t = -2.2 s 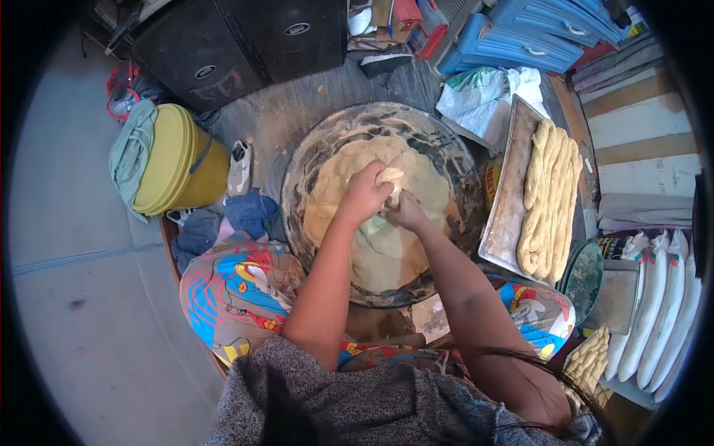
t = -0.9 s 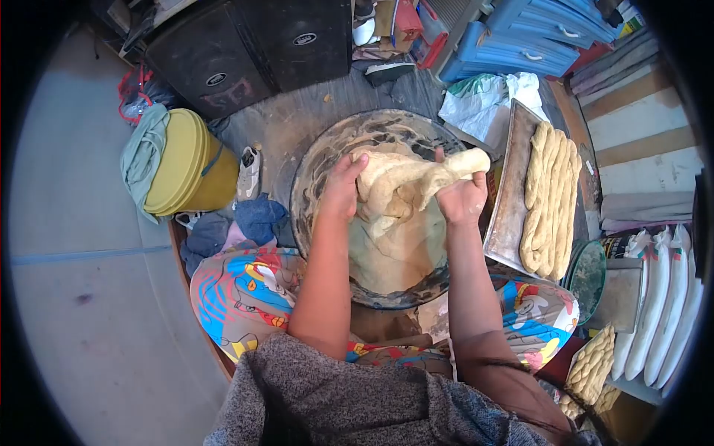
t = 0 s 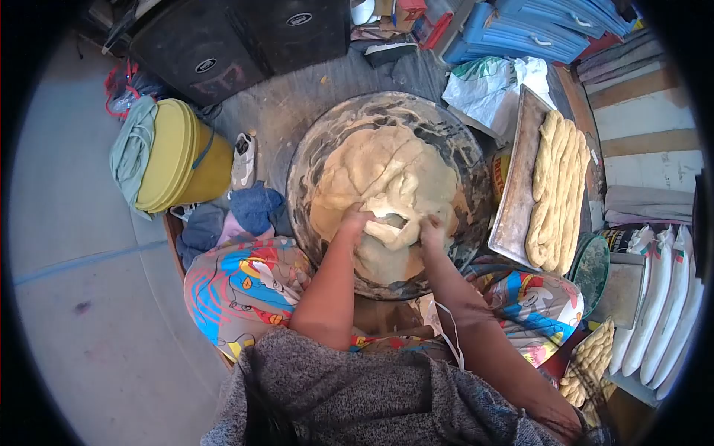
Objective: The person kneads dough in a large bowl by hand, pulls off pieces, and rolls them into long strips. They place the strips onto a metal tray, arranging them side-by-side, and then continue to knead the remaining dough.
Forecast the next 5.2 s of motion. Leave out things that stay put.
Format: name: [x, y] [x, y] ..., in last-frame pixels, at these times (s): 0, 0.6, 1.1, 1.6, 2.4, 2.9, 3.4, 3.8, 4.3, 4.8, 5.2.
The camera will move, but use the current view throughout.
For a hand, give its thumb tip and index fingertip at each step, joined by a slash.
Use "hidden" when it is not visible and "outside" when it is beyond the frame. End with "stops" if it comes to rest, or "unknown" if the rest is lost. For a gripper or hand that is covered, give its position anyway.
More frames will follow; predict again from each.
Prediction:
long thick dough strip: [393, 229] [400, 237] [400, 254] [404, 228] [386, 196] [389, 237] [435, 227] [338, 94] hidden [591, 217] [605, 188]
left hand: [378, 216]/[369, 205] [345, 220]/[322, 210] [376, 223]/[382, 208] [394, 252]/[391, 221] [330, 202]/[334, 190] [397, 284]/[398, 249] [422, 239]/[422, 206] unknown
right hand: [420, 220]/[425, 214] [444, 237]/[446, 230] [403, 284]/[399, 262] [417, 218]/[421, 197] [431, 233]/[428, 224] [427, 241]/[440, 221] [453, 230]/[426, 209] [352, 272]/[360, 241] [543, 269]/[544, 252] [518, 260]/[518, 243] [532, 212]/[528, 197]

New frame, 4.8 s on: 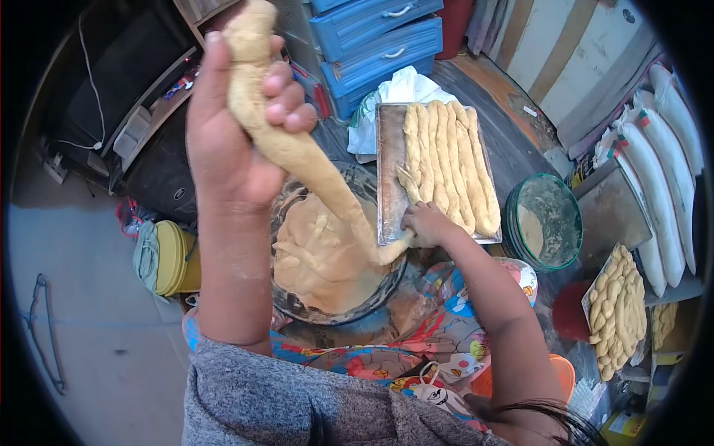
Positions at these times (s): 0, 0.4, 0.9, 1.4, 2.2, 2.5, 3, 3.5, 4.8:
long thick dough strip: [318, 173] [363, 139] [386, 142] [397, 158] [400, 161] [404, 158] [401, 177] [402, 153] [395, 174]
left hand: [210, 44]/[282, 37] [348, 0]/[402, 16] [383, 14]/[396, 32] [382, 102]/[376, 97] [395, 168]/[393, 164] [415, 175]/[400, 163] [411, 112]/[393, 109] [424, 175]/[413, 159] [315, 273]/[318, 263]
right hand: [413, 242]/[408, 228] [406, 197]/[403, 187] [405, 250]/[402, 234] [405, 226]/[392, 218] [469, 166]/[480, 139] [484, 180]/[500, 174] [473, 180]/[496, 175] [469, 176]/[492, 168] [358, 291]/[354, 277]

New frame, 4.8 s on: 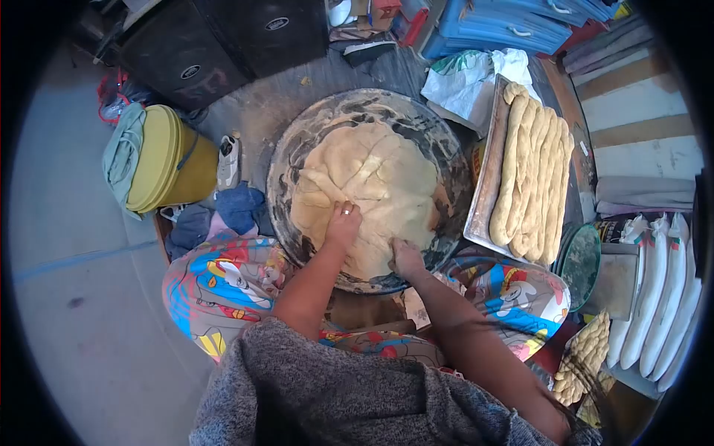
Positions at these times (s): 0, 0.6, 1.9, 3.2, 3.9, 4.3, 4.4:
long dough strip: [374, 223] [379, 185] [288, 119] [482, 187] [483, 162] [494, 161] [497, 161]
left hand: [350, 226]/[355, 213] [348, 196]/[341, 180] unknown
right hand: [392, 260]/[392, 242] [408, 213]/[396, 194] [348, 232]/[350, 210] [491, 114]/[501, 95] [544, 232]/[542, 219] [543, 231]/[542, 208] [540, 228]/[539, 203]

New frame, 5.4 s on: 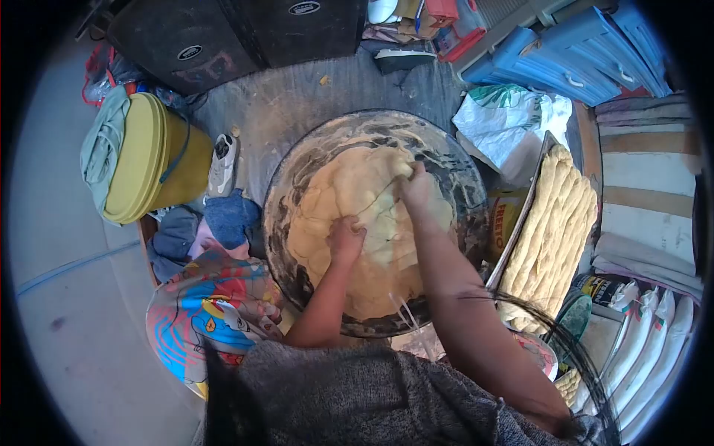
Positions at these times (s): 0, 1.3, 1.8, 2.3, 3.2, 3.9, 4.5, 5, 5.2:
thin dough strip: hidden hidden hidden [356, 278] [425, 251] [401, 255] [401, 264] [392, 240] [389, 248]
left hand: [366, 232]/[355, 218] [302, 232]/[305, 241] [335, 272]/[335, 249] [339, 295]/[328, 279] [381, 280]/[370, 245] [380, 275]/[380, 263] [399, 261]/[397, 268] [329, 214]/[331, 216] [337, 226]/[338, 216]
right hand: [397, 179]/[405, 173] [390, 218]/[391, 217] [356, 276]/[352, 260] [373, 295]/[370, 280] [458, 255]/[462, 238] [415, 272]/[417, 265] [408, 282]/[421, 264] [428, 299]/[433, 287] [403, 324]/[399, 310]

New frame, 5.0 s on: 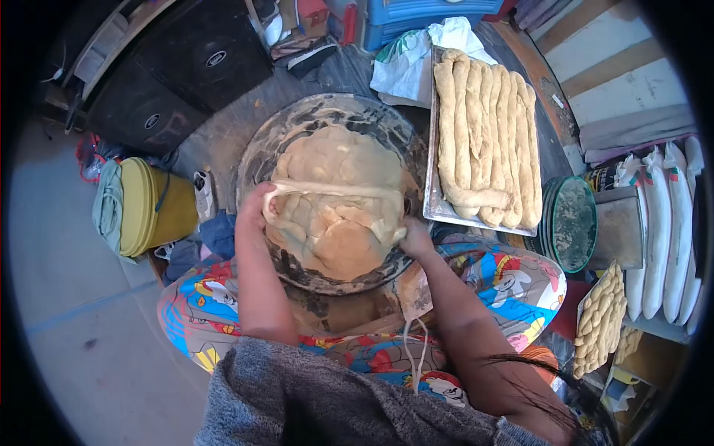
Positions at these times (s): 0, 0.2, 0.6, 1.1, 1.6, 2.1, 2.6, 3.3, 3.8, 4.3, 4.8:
thin dough strip: [335, 191] [335, 199] [323, 207] hidden hidden hidden hidden hidden hidden hidden hidden
small curled dough piece: hidden hidden [380, 206] [388, 211] [339, 191] [372, 208] [371, 116] [355, 134] stops
short dough piece: hidden hidden hidden hidden hidden hidden hidden [356, 233] [364, 224] [358, 171] [356, 160]
left hand: [272, 186]/[276, 187] [281, 192]/[282, 186] [356, 218]/[357, 199] [363, 213]/[362, 203] [321, 181]/[321, 180] [345, 235]/[329, 210] [329, 193]/[303, 181] [332, 236]/[334, 222] [354, 237]/[351, 222] [360, 195]/[352, 191] [329, 231]/[327, 214]
right hand: [400, 237]/[400, 225] [384, 268]/[377, 258] [396, 214]/[404, 203] [397, 196]/[384, 194] [354, 203]/[357, 192] [370, 223]/[383, 211] [372, 154]/[389, 135] [373, 245]/[370, 242] [367, 227]/[361, 221] [372, 196]/[381, 186] [380, 256]/[379, 246]

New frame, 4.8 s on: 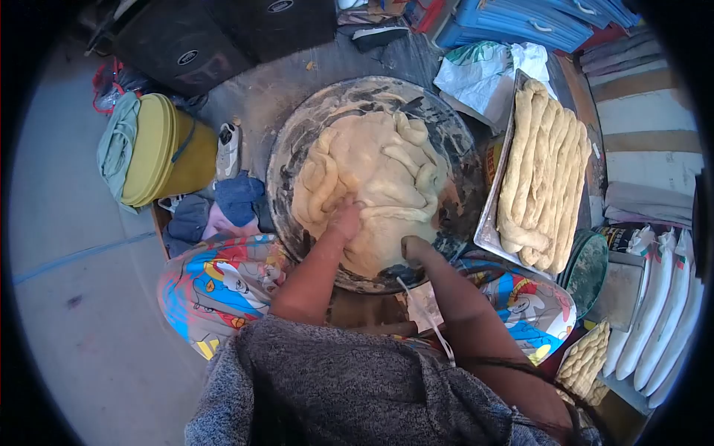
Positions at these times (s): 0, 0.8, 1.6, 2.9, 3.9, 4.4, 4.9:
slim tapered dough strip: [385, 213] [376, 205] [361, 203] [389, 227] [392, 231] [430, 271] [234, 273]
left hand: [362, 223]/[364, 205] [336, 201]/[329, 204] [339, 204]/[334, 203] [388, 242]/[385, 227] [400, 212]/[398, 214] [437, 283]/[439, 247] unknown
right hand: [404, 259]/[405, 249] [376, 257]/[402, 244] [367, 230]/[377, 205] [392, 230]/[393, 214] [391, 258]/[398, 217] [416, 281]/[415, 256] [388, 260]/[389, 248]

